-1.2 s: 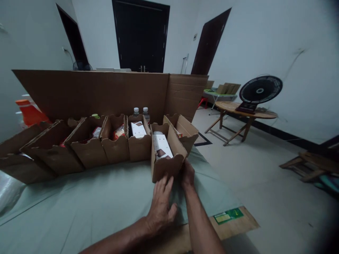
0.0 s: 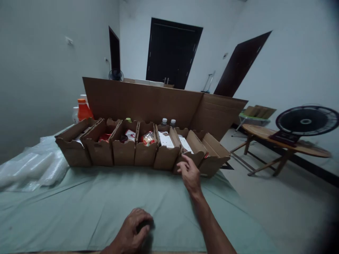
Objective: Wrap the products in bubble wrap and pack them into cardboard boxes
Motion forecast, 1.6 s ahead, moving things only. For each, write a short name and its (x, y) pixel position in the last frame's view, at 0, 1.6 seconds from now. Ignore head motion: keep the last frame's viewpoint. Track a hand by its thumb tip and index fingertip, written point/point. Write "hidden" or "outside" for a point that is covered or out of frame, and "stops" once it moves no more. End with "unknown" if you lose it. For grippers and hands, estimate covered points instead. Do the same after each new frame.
cardboard bin with a narrow white carton: (189, 149) (182, 154)
cardboard bin with a wide white carton: (167, 147) (165, 208)
left hand: (147, 227)/(152, 223) outside/(137, 230)

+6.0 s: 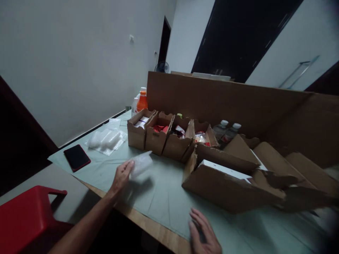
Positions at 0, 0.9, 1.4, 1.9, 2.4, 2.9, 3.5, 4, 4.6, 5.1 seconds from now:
bubble wrap strip: (140, 164) (157, 213) (174, 207) (179, 211) (171, 206) (170, 206) (165, 209) (164, 201) (165, 193) (165, 192)
left hand: (133, 162)/(137, 166) (152, 197)/(151, 188) (146, 188)/(145, 187) (157, 199)/(160, 184) (160, 207)/(160, 186) (145, 190)/(145, 181) (158, 171)/(168, 164) (136, 227)/(162, 211) (154, 208)/(159, 197) (155, 215)/(161, 205)

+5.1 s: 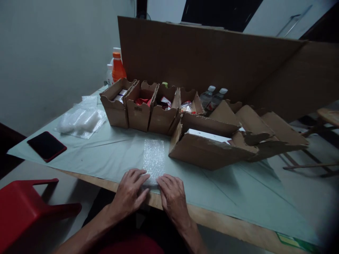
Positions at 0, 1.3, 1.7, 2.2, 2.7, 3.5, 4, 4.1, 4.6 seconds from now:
bubble wrap strip: (154, 164) (151, 170) (152, 173) (154, 169) (150, 179) (229, 144) (202, 128) (200, 125) hidden
left hand: (145, 185)/(150, 176) (145, 185)/(150, 176) (145, 174)/(147, 168) (146, 171)/(149, 163) (149, 182)/(148, 171) (171, 149)/(168, 136) (176, 160)/(175, 140) stops
right hand: (163, 186)/(155, 181) (161, 184)/(156, 179) (159, 186)/(156, 176) (158, 178)/(157, 169) (158, 183)/(154, 177) (233, 152)/(232, 147) (209, 120)/(209, 126) (206, 118)/(207, 124) (186, 131)/(187, 135)

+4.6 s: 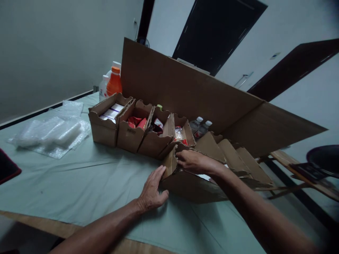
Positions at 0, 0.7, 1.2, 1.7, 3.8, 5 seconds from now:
cardboard bin with a wide white carton: (195, 179) (198, 180) (204, 189) (208, 170) (201, 176) (203, 146)
cardboard bin with colourful snack packets: (181, 133) (181, 133) (181, 133) (181, 133) (181, 133) (183, 141)
left hand: (165, 191)/(166, 167) (163, 192)/(166, 167) (174, 194)/(168, 164) (167, 202)/(149, 155) (198, 230)/(200, 200) (152, 187)/(158, 181)
right hand: (178, 161)/(177, 164) (217, 173)/(212, 171) (218, 205)/(212, 196) (234, 206)/(224, 188) (214, 186)/(200, 181) (184, 151)/(180, 142)

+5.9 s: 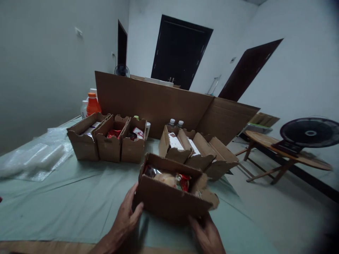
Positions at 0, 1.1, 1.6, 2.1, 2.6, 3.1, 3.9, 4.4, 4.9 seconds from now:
cardboard bin with colourful snack packets: (172, 189) (165, 164) (162, 164) stops
bubble wrap strip: hidden hidden (42, 154) (70, 163) (112, 215) (128, 225) (134, 213) (137, 214) (121, 218)
left hand: (140, 201)/(138, 182) (135, 188)/(133, 168) (56, 158)/(56, 150) (60, 165)/(66, 164) (77, 201)/(82, 186) (92, 220)/(88, 218) (114, 220)/(120, 196) (98, 205)/(108, 191) (82, 208)/(94, 196)
right hand: (188, 214)/(187, 205) (178, 197)/(180, 193) unknown

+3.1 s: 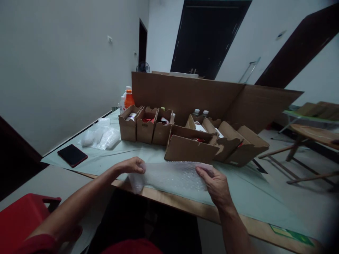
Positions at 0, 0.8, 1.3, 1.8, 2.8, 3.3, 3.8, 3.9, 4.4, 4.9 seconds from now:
bubble wrap strip: (171, 177) (170, 178) (171, 181) (162, 178) (147, 164) (147, 162) (148, 162) (147, 161) (147, 161) (146, 168)
left hand: (146, 172)/(142, 172) (157, 179)/(159, 166) (143, 170)/(148, 163) (134, 169)/(140, 164) (134, 177)/(135, 180) (135, 177)/(136, 169) (137, 173)/(140, 167) (137, 176)/(140, 168) (137, 171)/(141, 164) (138, 170)/(141, 164)
right hand: (196, 167)/(193, 166) (158, 176)/(155, 165) (205, 182)/(204, 178) (190, 172)/(189, 174) (149, 183)/(148, 172) (149, 184)/(143, 180) (151, 180)/(147, 173) (150, 181)/(145, 175) (151, 178)/(147, 170) (150, 180)/(147, 171)

